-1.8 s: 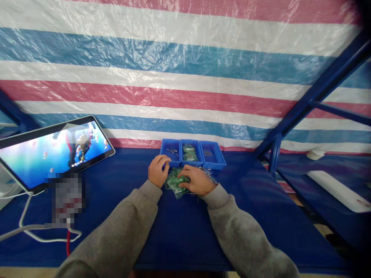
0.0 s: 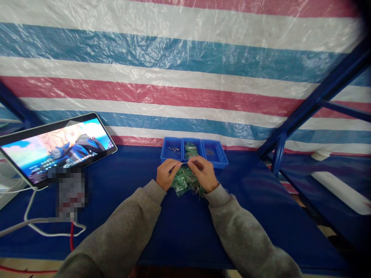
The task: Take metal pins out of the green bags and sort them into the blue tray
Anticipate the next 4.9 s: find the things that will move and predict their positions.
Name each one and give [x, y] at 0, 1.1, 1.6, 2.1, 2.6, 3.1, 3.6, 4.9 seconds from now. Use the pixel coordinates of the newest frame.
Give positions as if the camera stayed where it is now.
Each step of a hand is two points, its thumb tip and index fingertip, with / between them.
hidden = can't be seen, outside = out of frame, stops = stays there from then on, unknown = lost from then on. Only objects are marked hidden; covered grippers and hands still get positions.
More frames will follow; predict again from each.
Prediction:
right hand: [189, 163]/[188, 165] [187, 164]/[187, 170] stops

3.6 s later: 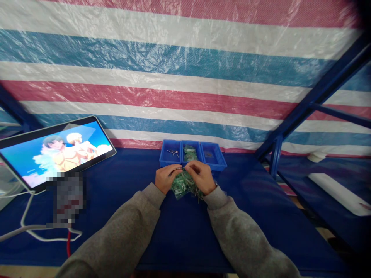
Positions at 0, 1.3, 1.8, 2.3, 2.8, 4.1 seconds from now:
left hand: [182, 170]/[182, 168] [178, 168]/[181, 166] [177, 168]/[181, 166] [179, 168]/[180, 170] [177, 168]/[176, 181] [178, 169]/[179, 175]
right hand: [186, 167]/[186, 171] [184, 168]/[185, 173] [183, 170]/[183, 172] [186, 166]/[186, 173] [184, 170]/[186, 174] [186, 167]/[191, 179]

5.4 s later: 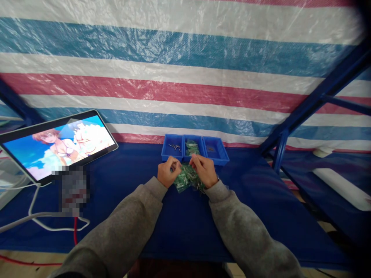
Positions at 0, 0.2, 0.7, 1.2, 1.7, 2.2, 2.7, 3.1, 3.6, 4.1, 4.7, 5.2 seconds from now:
small green plastic bag: [181, 181] [181, 181] [181, 181] [181, 181] [181, 181] [181, 181] [181, 181] [181, 181] [181, 181] [181, 181] [180, 182] [183, 161]
left hand: [179, 164]/[180, 165] [181, 163]/[182, 159] [180, 164]/[184, 162] [179, 162]/[180, 159] [181, 163]/[181, 160] [180, 162]/[179, 164] [179, 163]/[180, 163] [179, 163]/[180, 163] [177, 162]/[179, 162] [174, 151]/[175, 144] [171, 158]/[174, 158] [181, 163]/[180, 163]
right hand: [193, 156]/[191, 166] [193, 156]/[191, 166] [193, 157]/[191, 165] [187, 163]/[185, 161] [188, 161]/[187, 164] [187, 162]/[185, 161] [186, 162]/[184, 162] [185, 163]/[183, 163] [191, 158]/[187, 158] [189, 160]/[187, 161] [180, 180]/[182, 174] [188, 160]/[193, 160]

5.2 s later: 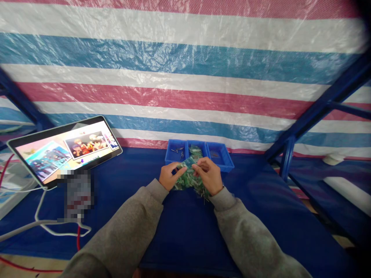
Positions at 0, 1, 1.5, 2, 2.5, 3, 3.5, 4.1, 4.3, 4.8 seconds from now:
left hand: [185, 168]/[184, 169] [186, 168]/[186, 167] [183, 165]/[182, 164] [188, 171]/[187, 169] [185, 167]/[185, 164] [184, 166]/[179, 159] [186, 168]/[185, 168] [183, 166]/[183, 166] [183, 165]/[183, 164] [185, 169]/[187, 169]
right hand: [193, 166]/[197, 166] [195, 166]/[193, 161] [196, 167]/[189, 163] [195, 166]/[192, 163] [195, 166]/[191, 165] [196, 167]/[189, 160] [194, 167]/[194, 170] [197, 167]/[190, 157] [196, 169]/[190, 159] [195, 167]/[190, 164]

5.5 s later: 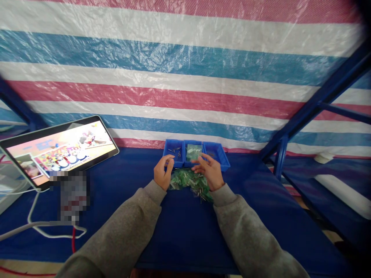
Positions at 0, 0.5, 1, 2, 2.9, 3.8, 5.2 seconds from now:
left hand: [173, 162]/[174, 158] [173, 161]/[175, 160] [173, 162]/[176, 161] [182, 168]/[182, 165] [179, 166]/[179, 166] [183, 170]/[183, 170] [180, 167]/[181, 167]
right hand: [198, 158]/[197, 156] [190, 175]/[190, 173] [197, 172]/[197, 171] [192, 166]/[193, 168] [188, 168]/[187, 166] [188, 166]/[188, 172] [189, 166]/[186, 168]

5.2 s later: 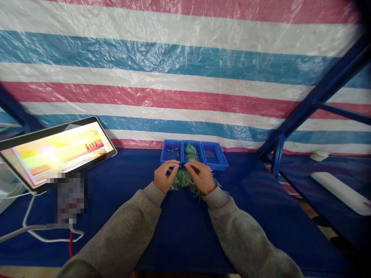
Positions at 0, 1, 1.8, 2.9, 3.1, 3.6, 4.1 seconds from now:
pile of green bags with pins: [185, 179] [185, 179] [185, 179] [185, 179] [185, 179] [198, 181] [202, 181]
left hand: [179, 168]/[180, 167] [177, 168]/[181, 165] [179, 168]/[180, 168] [174, 159]/[175, 153] [171, 162]/[174, 159] [169, 162]/[172, 160] [167, 160]/[170, 158]
right hand: [187, 166]/[184, 168] [189, 165]/[187, 166] [186, 167]/[185, 170] [188, 166]/[186, 166] [183, 176]/[181, 176] [176, 188]/[176, 191] [178, 179]/[177, 181]

